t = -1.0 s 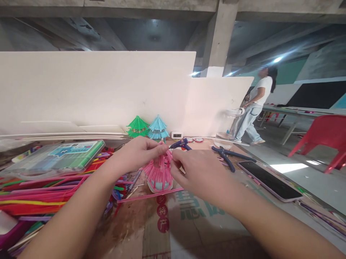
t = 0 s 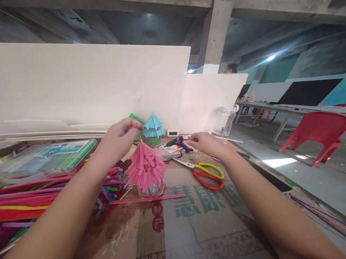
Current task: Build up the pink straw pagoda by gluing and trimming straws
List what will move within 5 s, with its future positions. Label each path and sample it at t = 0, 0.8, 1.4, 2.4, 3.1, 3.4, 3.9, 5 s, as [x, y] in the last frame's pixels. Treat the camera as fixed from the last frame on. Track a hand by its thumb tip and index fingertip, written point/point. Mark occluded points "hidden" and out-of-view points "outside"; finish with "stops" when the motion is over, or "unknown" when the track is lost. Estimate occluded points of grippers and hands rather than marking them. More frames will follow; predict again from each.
blue hot glue gun: [178, 142] [178, 137] [179, 137] [178, 146] [178, 144] [178, 145] [178, 144] [177, 150]
right hand: [187, 142]/[190, 145] [179, 143]/[179, 143] [181, 143]/[180, 148] [176, 155]/[173, 142] [173, 154]/[171, 147] [173, 154]/[171, 145] [174, 154]/[171, 146] [174, 161]/[175, 159]

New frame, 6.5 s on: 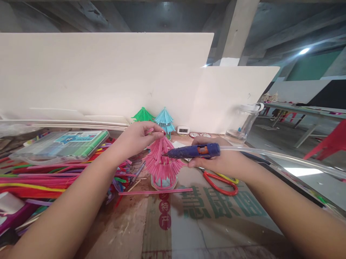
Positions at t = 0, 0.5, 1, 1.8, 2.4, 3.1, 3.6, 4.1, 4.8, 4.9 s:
blue hot glue gun: [196, 152] [194, 152] [195, 151] [197, 146] [198, 144] [204, 145] [198, 150] stops
right hand: [186, 163]/[190, 154] [187, 164]/[190, 157] [186, 162]/[187, 152] [185, 155]/[189, 146] [186, 153]/[192, 146] [191, 156]/[192, 147] [189, 162]/[188, 149] [188, 162]/[189, 152] stops

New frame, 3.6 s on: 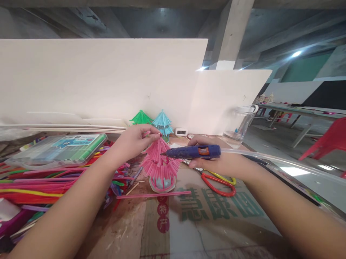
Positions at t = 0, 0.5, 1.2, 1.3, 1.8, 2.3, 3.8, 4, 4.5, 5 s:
blue hot glue gun: [195, 153] [194, 153] [194, 154] [194, 153] [194, 154] [202, 145] [192, 133] [183, 141] stops
short pink straw piece: hidden hidden hidden hidden hidden hidden hidden [146, 133] [145, 140] [153, 142]
left hand: [161, 135]/[159, 138] [160, 136]/[159, 138] [160, 135]/[159, 138] [160, 135]/[159, 138] [161, 135]/[159, 138] [162, 135]/[160, 139] [145, 115]/[148, 127] [149, 120]/[149, 128] [154, 125]/[154, 124] [157, 128]/[155, 128]
right hand: [187, 164]/[185, 152] [185, 164]/[186, 154] [186, 165]/[189, 156] [186, 165]/[188, 156] [186, 166]/[188, 155] [190, 156]/[193, 149] [190, 138]/[192, 139] [184, 144]/[187, 146] [189, 147]/[192, 151] [190, 145]/[192, 144]

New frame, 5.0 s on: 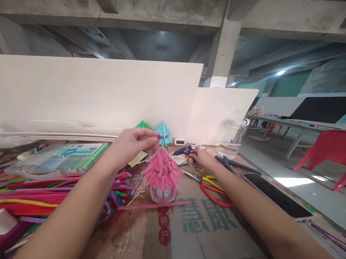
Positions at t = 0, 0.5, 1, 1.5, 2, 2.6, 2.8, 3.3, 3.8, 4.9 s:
short pink straw piece: [158, 153] [162, 154] [165, 158] [169, 162] [169, 162] [165, 162] stops
left hand: [162, 140]/[160, 139] [163, 141]/[161, 141] [167, 146]/[166, 146] [167, 148]/[167, 149] [164, 143]/[163, 141] [164, 148]/[163, 150] [164, 148]/[162, 151] [164, 148]/[162, 151] [165, 148]/[161, 151] [166, 153]/[163, 152]
right hand: [190, 155]/[191, 154] [190, 155]/[193, 157] [190, 150]/[193, 161] [171, 171]/[175, 180] [174, 175]/[180, 185] [169, 175]/[177, 186] [168, 174]/[178, 185] [169, 175]/[179, 185] [166, 172]/[174, 184] [166, 176]/[168, 175]

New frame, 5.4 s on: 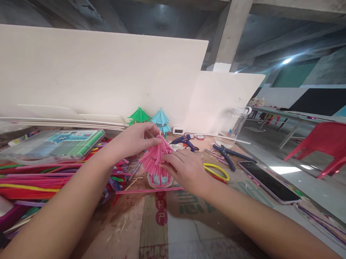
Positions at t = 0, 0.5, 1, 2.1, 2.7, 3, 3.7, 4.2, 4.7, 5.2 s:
left hand: [164, 139]/[159, 138] [164, 138]/[159, 139] [163, 138]/[161, 138] [153, 128]/[150, 130] [162, 136]/[159, 139] [162, 135]/[160, 141] [153, 125]/[148, 124] [155, 127]/[151, 122] [147, 121]/[150, 118] [150, 123]/[149, 120]
right hand: [161, 163]/[163, 162] [174, 150]/[168, 150] [175, 147]/[169, 143] [181, 154]/[179, 152] stops

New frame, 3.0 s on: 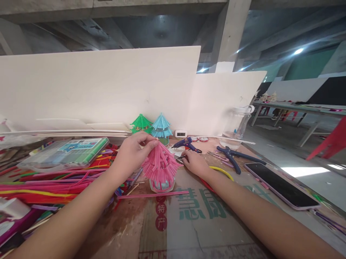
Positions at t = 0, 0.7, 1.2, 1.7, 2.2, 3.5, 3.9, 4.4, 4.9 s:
left hand: [158, 140]/[157, 146] [148, 132]/[144, 131] [149, 134]/[147, 129] [142, 129]/[146, 125] [146, 130]/[146, 127] [156, 139]/[159, 136] [162, 143]/[164, 143] [159, 141]/[158, 139] [150, 137]/[153, 135]
right hand: [184, 158]/[182, 157] [183, 158]/[181, 157] [183, 158]/[181, 158] [183, 158]/[181, 158] [184, 158]/[181, 158] [169, 153]/[163, 150] [171, 151]/[169, 157] [178, 146]/[176, 149] [187, 181]/[186, 179]

